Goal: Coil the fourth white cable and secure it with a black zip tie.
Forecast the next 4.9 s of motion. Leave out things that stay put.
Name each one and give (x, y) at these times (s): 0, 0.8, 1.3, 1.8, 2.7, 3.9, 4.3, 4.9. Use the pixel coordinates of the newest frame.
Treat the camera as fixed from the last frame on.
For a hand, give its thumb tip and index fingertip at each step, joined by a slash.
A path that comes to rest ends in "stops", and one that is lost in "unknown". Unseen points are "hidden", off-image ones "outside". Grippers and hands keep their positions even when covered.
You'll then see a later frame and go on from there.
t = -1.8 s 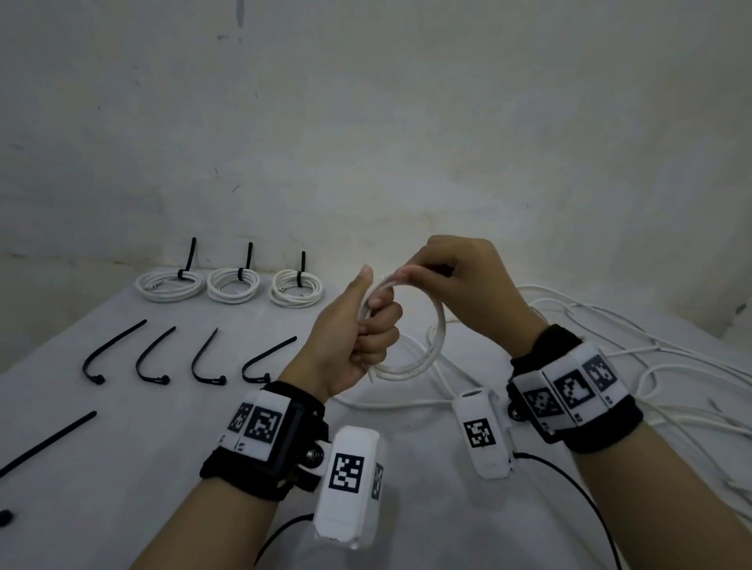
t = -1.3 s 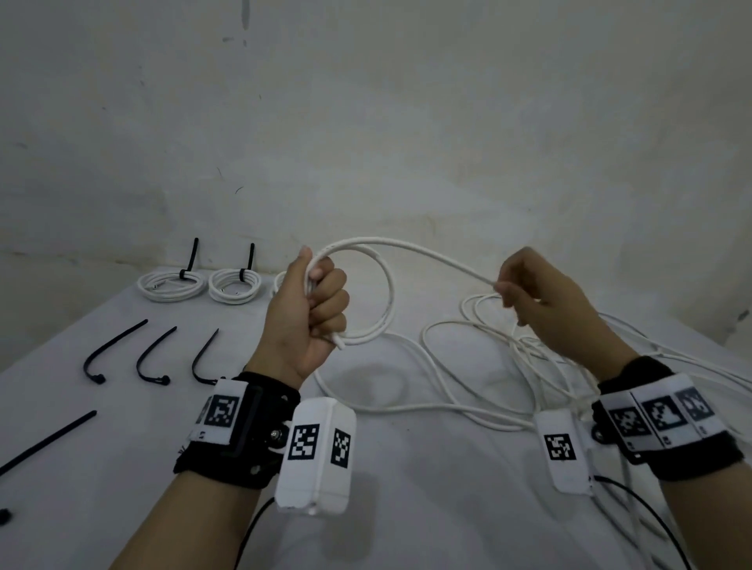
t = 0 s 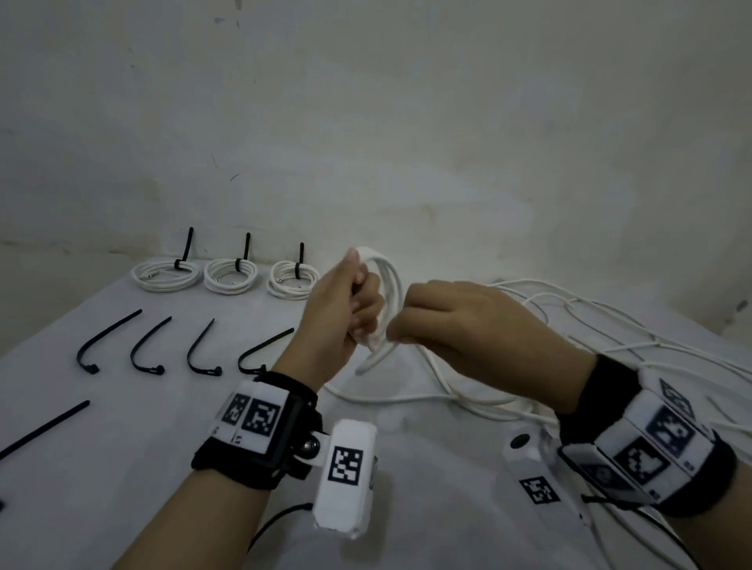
white cable: (376, 300) (396, 325) (393, 315) (368, 293) (384, 303) (403, 317) (362, 293) (344, 287)
left hand: (350, 249)/(356, 283) (384, 277)/(385, 297) (381, 272)/(375, 290) (333, 248)/(341, 269) (346, 252)/(368, 280) (385, 271)/(372, 295) (332, 249)/(331, 273) (299, 238)/(318, 264)
right hand: (407, 327)/(393, 333) (538, 311)/(546, 314) (568, 217)/(556, 218) (532, 264)/(535, 255) (426, 344)/(412, 353) (513, 242)/(513, 252) (495, 313)/(497, 308) (492, 351)/(436, 350)

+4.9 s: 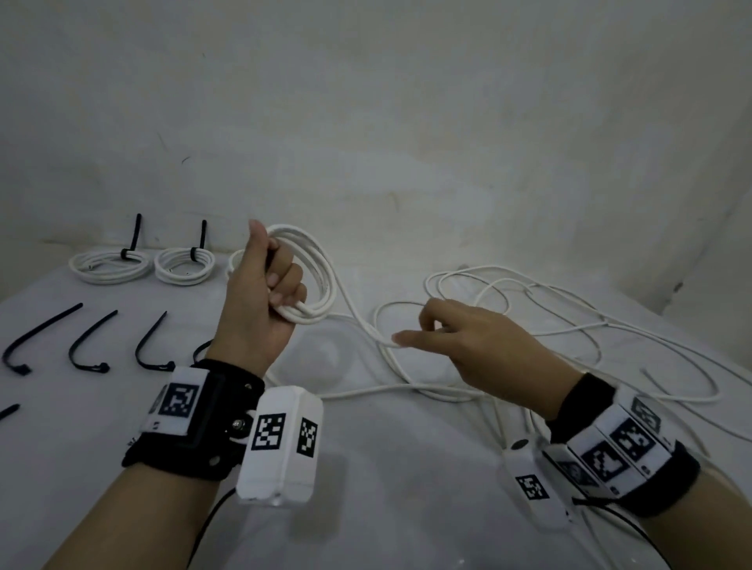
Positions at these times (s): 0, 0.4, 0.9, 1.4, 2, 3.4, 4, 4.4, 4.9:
white cable: (302, 274) (349, 298) (381, 329) (370, 318) (372, 313) (300, 264) (361, 284) (389, 337) (387, 346)
left hand: (252, 222)/(273, 250) (304, 235)/(334, 271) (352, 253)/(377, 288) (367, 278)/(337, 295) (351, 255)/(341, 292) (245, 225)/(255, 259) (332, 243)/(333, 279) (365, 255)/(366, 306) (396, 284)/(360, 311)
right hand: (451, 334)/(398, 336) (372, 321)/(358, 325) (361, 282)/(375, 278) (371, 295)/(364, 250) (396, 273)/(375, 261) (492, 264)/(483, 255) (357, 362)/(354, 360) (364, 293)/(385, 286) (417, 265)/(414, 262)

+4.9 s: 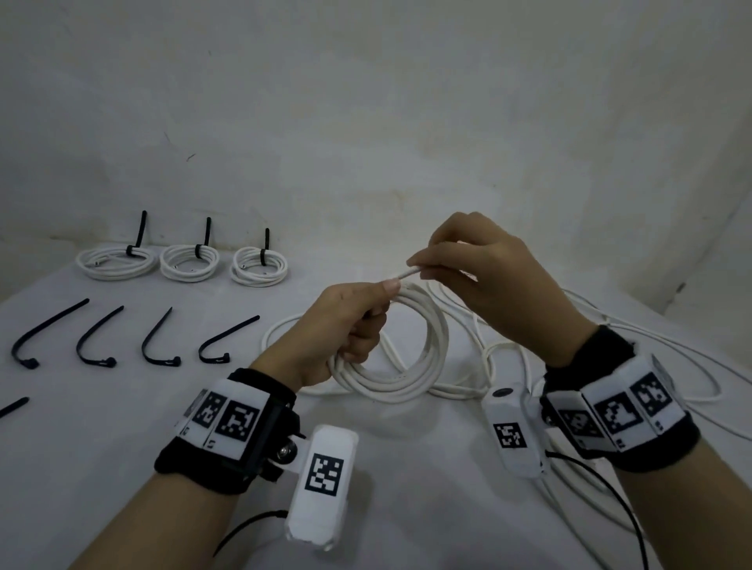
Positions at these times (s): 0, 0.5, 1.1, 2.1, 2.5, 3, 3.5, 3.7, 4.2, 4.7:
white cable: (392, 342) (390, 336) (384, 325) (378, 312) (364, 318) (360, 314) (372, 314) (369, 307) (348, 332) (338, 342)
black zip tie: (12, 407) (12, 407) (12, 407) (12, 407) (12, 407) (12, 407) (12, 407) (12, 407) (12, 407) outside
left hand: (402, 281)/(366, 307) (380, 261)/(361, 304) (368, 243)/(355, 295) (363, 243)/(348, 287) (352, 246)/(337, 294) (344, 244)/(338, 291) (353, 250)/(366, 300) (350, 249)/(353, 295) (242, 275)/(252, 315) outside
right hand: (423, 262)/(419, 259) (408, 262)/(407, 276) (406, 262)/(400, 280) (386, 284)/(384, 257) (378, 281)/(381, 276) (374, 264)/(367, 262) (387, 270)/(383, 265) (401, 264)/(382, 288) (384, 279)/(374, 319) (375, 287)/(362, 324)

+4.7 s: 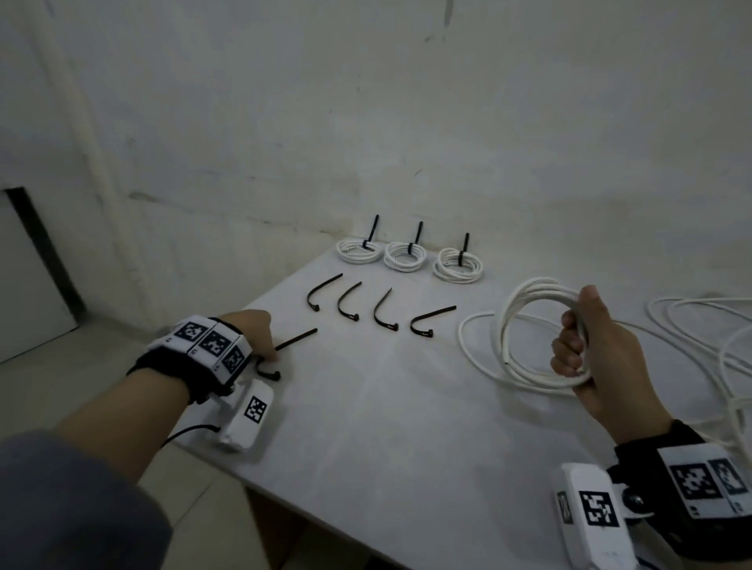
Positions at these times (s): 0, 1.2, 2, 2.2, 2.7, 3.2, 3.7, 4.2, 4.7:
white cable: (543, 334) (579, 328) (587, 321) (593, 315) (590, 329) (593, 326) (583, 337) (588, 331) (580, 332)
black zip tie: (277, 348) (611, 296) (655, 233) (663, 223) (641, 241) (626, 260) (617, 271) (624, 267) (625, 265)
left hand: (276, 356)/(257, 350) (530, 335)/(554, 335) (581, 287)/(549, 244) (586, 277)/(571, 258) (586, 301)/(578, 284) (582, 295)/(576, 276) (581, 301)/(575, 288) (584, 300)/(578, 288) (587, 302)/(576, 292)
right hand: (594, 287)/(570, 322) (571, 296)/(561, 315) (582, 290)/(561, 281) (588, 287)/(564, 277) (593, 278)/(602, 264) (578, 299)/(578, 293) (582, 303)/(574, 295) (582, 300)/(575, 291) (572, 289)/(581, 282)

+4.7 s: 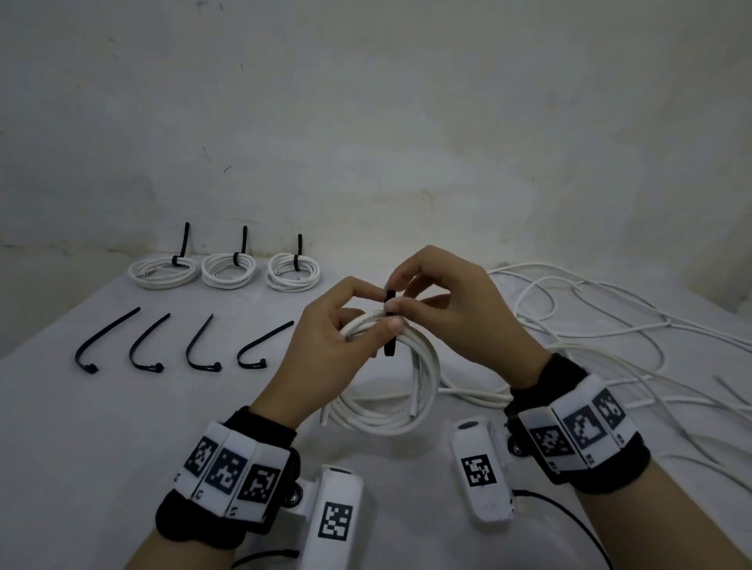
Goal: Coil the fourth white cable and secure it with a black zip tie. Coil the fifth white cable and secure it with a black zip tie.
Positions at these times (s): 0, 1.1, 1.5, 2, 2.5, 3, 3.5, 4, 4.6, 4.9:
white cable: (383, 373) (351, 324) (360, 287) (358, 272) stops
black zip tie: (390, 317) (335, 255) (353, 234) (351, 248) (358, 248) stops
white cable: (464, 393) (464, 393) (464, 393) (413, 328) (419, 327) (448, 206) (554, 170) (699, 97) (618, 180) (623, 185)
left hand: (401, 313)/(392, 301) (337, 277)/(333, 269) (332, 280)/(334, 272) (345, 269)/(330, 263) (370, 290)/(342, 256) (379, 239)/(377, 261) (371, 212)/(372, 244) (397, 275)/(390, 321) (427, 253)/(435, 227) (618, 371)/(631, 367)
right hand: (388, 297)/(395, 289) (376, 286)/(370, 298) (414, 285)/(396, 299) (415, 356)/(407, 334) (419, 349)/(414, 331) (499, 243)/(497, 231) (592, 244)/(594, 250) (744, 162)/(720, 174) outside/(731, 232) (674, 215)/(668, 215)

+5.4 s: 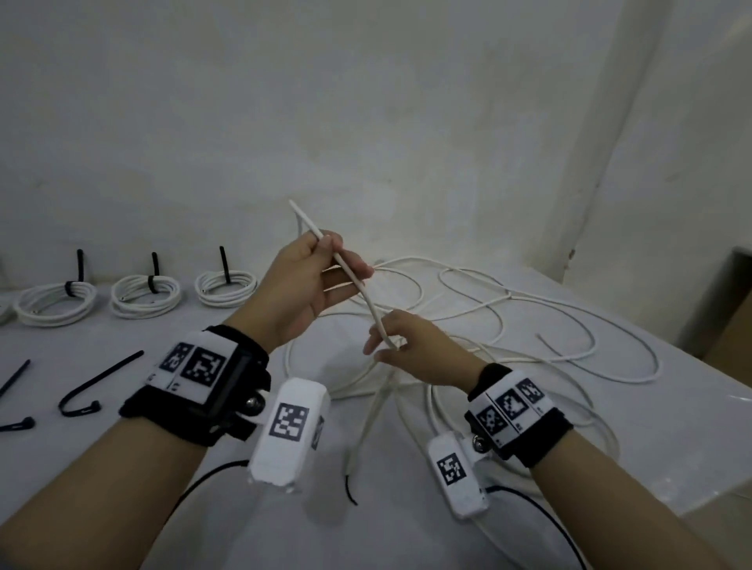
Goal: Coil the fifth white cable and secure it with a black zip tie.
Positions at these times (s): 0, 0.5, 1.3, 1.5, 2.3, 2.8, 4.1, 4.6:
white cable: (341, 261) (397, 242) (299, 197) (204, 164) (196, 269) (145, 205) (137, 249) (112, 229)
left hand: (328, 231)/(339, 246) (369, 292)/(379, 285) (235, 225)/(235, 272) (117, 187)/(105, 217) (219, 274)/(228, 313) (76, 255)/(76, 275) (121, 270)/(137, 305) (86, 261)/(105, 276)
right hand: (374, 355)/(368, 350) (399, 225)/(399, 240) (363, 194)/(363, 209) (349, 251)/(339, 245) (232, 261)/(237, 251) (329, 254)/(324, 254) (265, 250)/(273, 257) (311, 256)/(312, 255)

